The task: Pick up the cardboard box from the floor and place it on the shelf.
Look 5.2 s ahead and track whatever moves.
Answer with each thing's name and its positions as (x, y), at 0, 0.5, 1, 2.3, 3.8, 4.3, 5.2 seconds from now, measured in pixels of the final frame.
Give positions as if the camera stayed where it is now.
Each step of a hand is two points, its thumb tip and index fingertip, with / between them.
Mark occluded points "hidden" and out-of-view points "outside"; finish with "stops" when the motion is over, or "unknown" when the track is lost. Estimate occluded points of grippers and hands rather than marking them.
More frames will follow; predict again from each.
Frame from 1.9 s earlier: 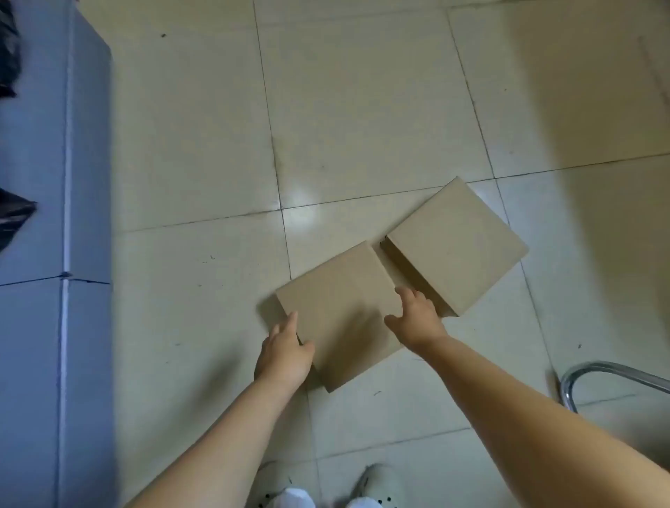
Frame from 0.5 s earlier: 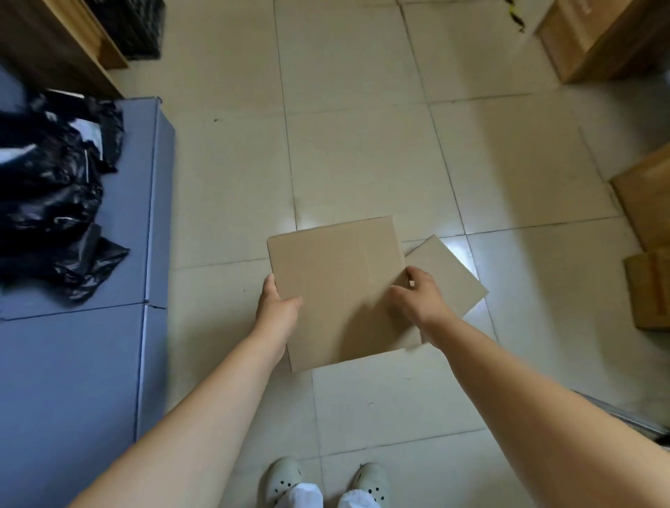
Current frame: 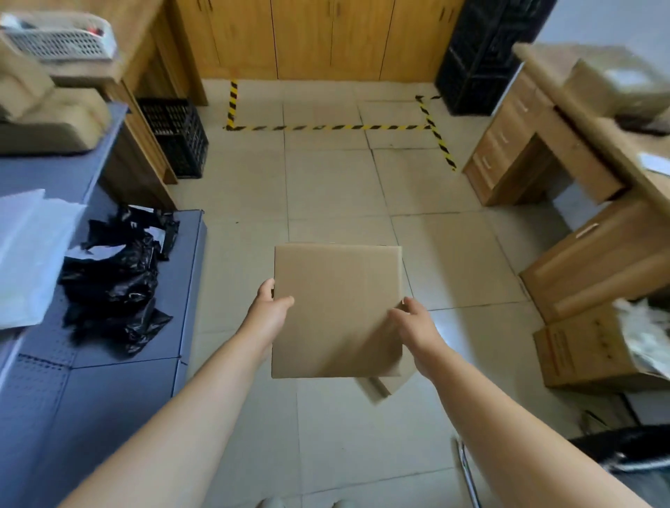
cardboard box labeled 菏泽: (337, 311) (328, 228) (307, 122) outside (296, 154) (269, 15) outside
left hand: (288, 298)/(271, 277) (221, 194)/(200, 165) (25, 63)/(96, 79) outside outside outside outside
right hand: (391, 318)/(392, 320) (433, 205)/(421, 222) (510, 130)/(450, 161) (566, 1)/(473, 60) unknown

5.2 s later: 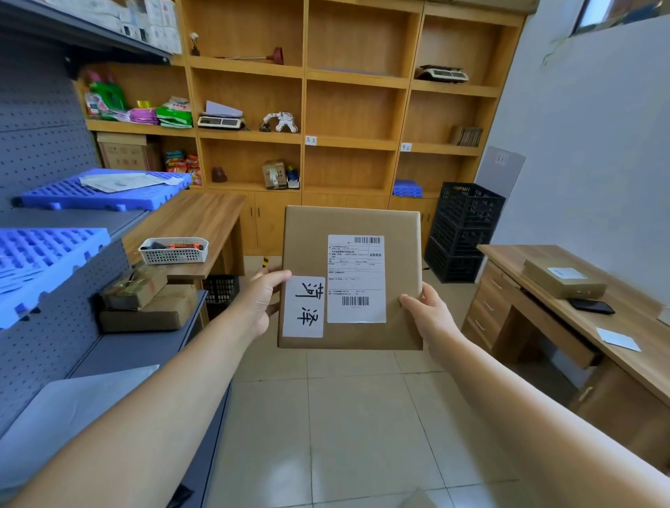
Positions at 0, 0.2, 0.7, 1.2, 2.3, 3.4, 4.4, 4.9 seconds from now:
cardboard box labeled 菏泽: (352, 278) (359, 273) (377, 234) (353, 210) (360, 173) (339, 162) (334, 145) (325, 125)
left hand: (290, 272)/(289, 267) (305, 271)/(313, 265) (353, 242)/(331, 218) (333, 213)/(317, 195) (343, 171)/(337, 161) (326, 160)/(322, 154) (328, 141)/(320, 136) (318, 128)/(311, 120)
right hand: (404, 297)/(406, 284) (405, 289)/(410, 274) (414, 236)/(428, 219) (380, 210)/(393, 197) (375, 173)/(385, 165) (350, 161)/(356, 155) (345, 146)/(349, 139) (333, 131)/(339, 123)

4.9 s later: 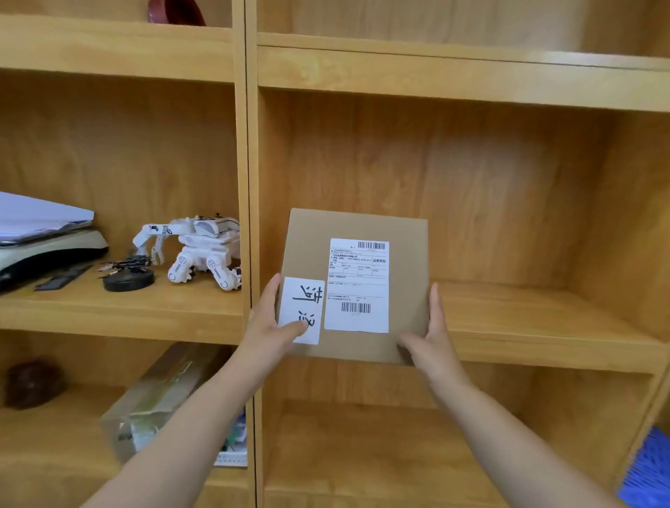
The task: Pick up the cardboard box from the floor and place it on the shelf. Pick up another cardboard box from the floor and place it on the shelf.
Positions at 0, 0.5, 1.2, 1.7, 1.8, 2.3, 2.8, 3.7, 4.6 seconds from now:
cardboard box labeled 菏泽: (356, 286) (346, 266) (337, 271) (328, 275) (327, 275) (326, 276) (322, 277) (322, 277) hidden
left hand: (309, 323)/(280, 272) (319, 302)/(297, 238) (311, 283)/(295, 247) (302, 274)/(304, 248) (300, 274)/(302, 247) (315, 298)/(328, 280) (372, 296)/(379, 282) (438, 335)/(456, 318) unknown
right hand: (396, 334)/(431, 283) (370, 291)/(397, 255) (363, 294)/(370, 263) (352, 289)/(360, 264) (351, 288)/(359, 264) (364, 296)/(385, 251) (389, 298)/(402, 257) (472, 371)/(511, 337) unknown

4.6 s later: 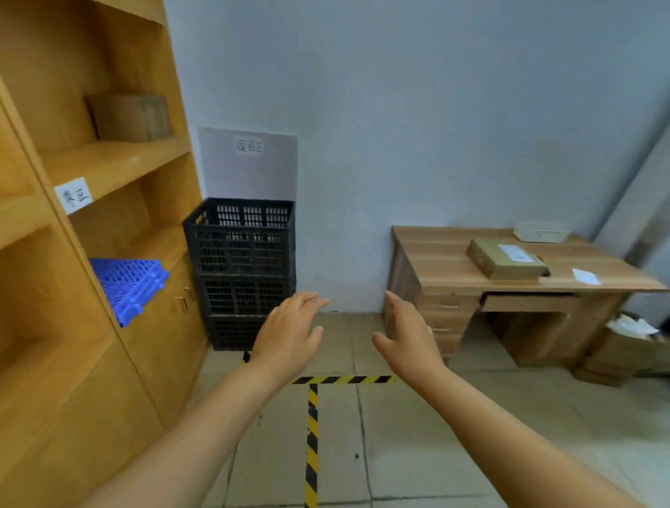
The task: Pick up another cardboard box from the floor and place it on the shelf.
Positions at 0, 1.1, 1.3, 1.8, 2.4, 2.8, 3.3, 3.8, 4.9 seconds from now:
left hand: (320, 320)/(327, 292) (641, 362)/(665, 349) outside outside outside outside outside outside outside
right hand: (373, 330)/(387, 286) outside outside outside outside outside outside outside outside

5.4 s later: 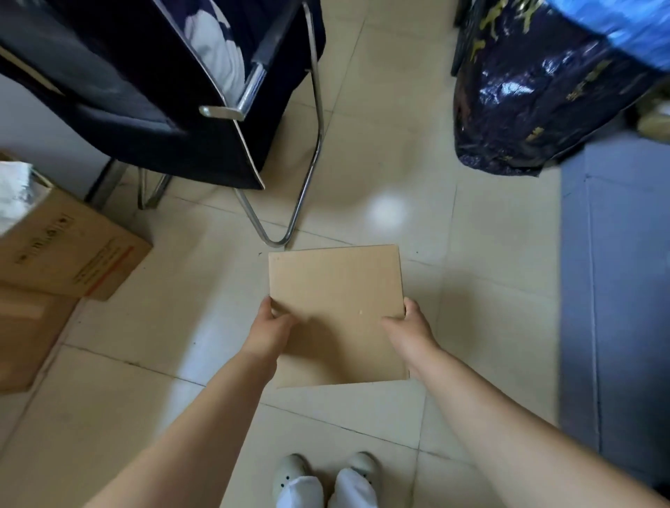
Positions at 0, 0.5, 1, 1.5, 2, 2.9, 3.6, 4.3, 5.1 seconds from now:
cardboard box labeled 枣庄: (339, 315) (452, 236) hidden hidden hidden hidden hidden hidden hidden
left hand: (294, 319)/(291, 298) (292, 206)/(289, 153) unknown
right hand: (383, 320)/(392, 301) outside/(625, 221) unknown

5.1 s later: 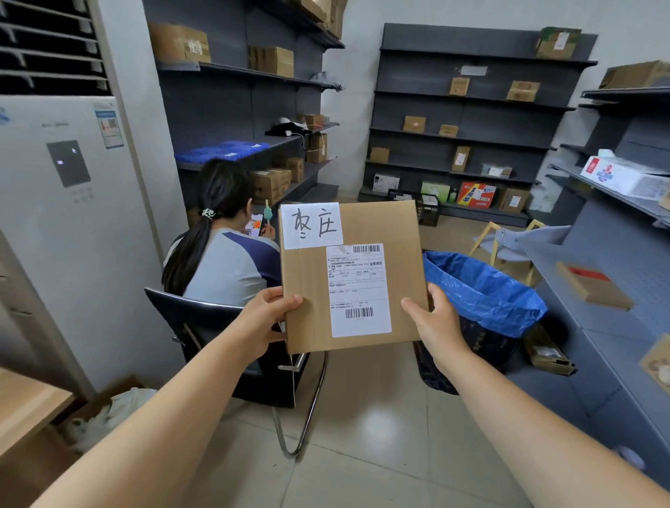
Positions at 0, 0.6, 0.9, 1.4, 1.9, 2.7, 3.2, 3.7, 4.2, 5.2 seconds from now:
cardboard box labeled 枣庄: (354, 277) (330, 237) (300, 242) (130, 330) hidden hidden hidden hidden hidden hidden
left hand: (301, 297)/(302, 292) (283, 258)/(274, 252) (260, 269)/(242, 266) (61, 416)/(15, 419) unknown
right hand: (400, 298)/(416, 283) (373, 254)/(375, 243) (343, 248)/(341, 237) (202, 306)/(196, 288) outside unknown

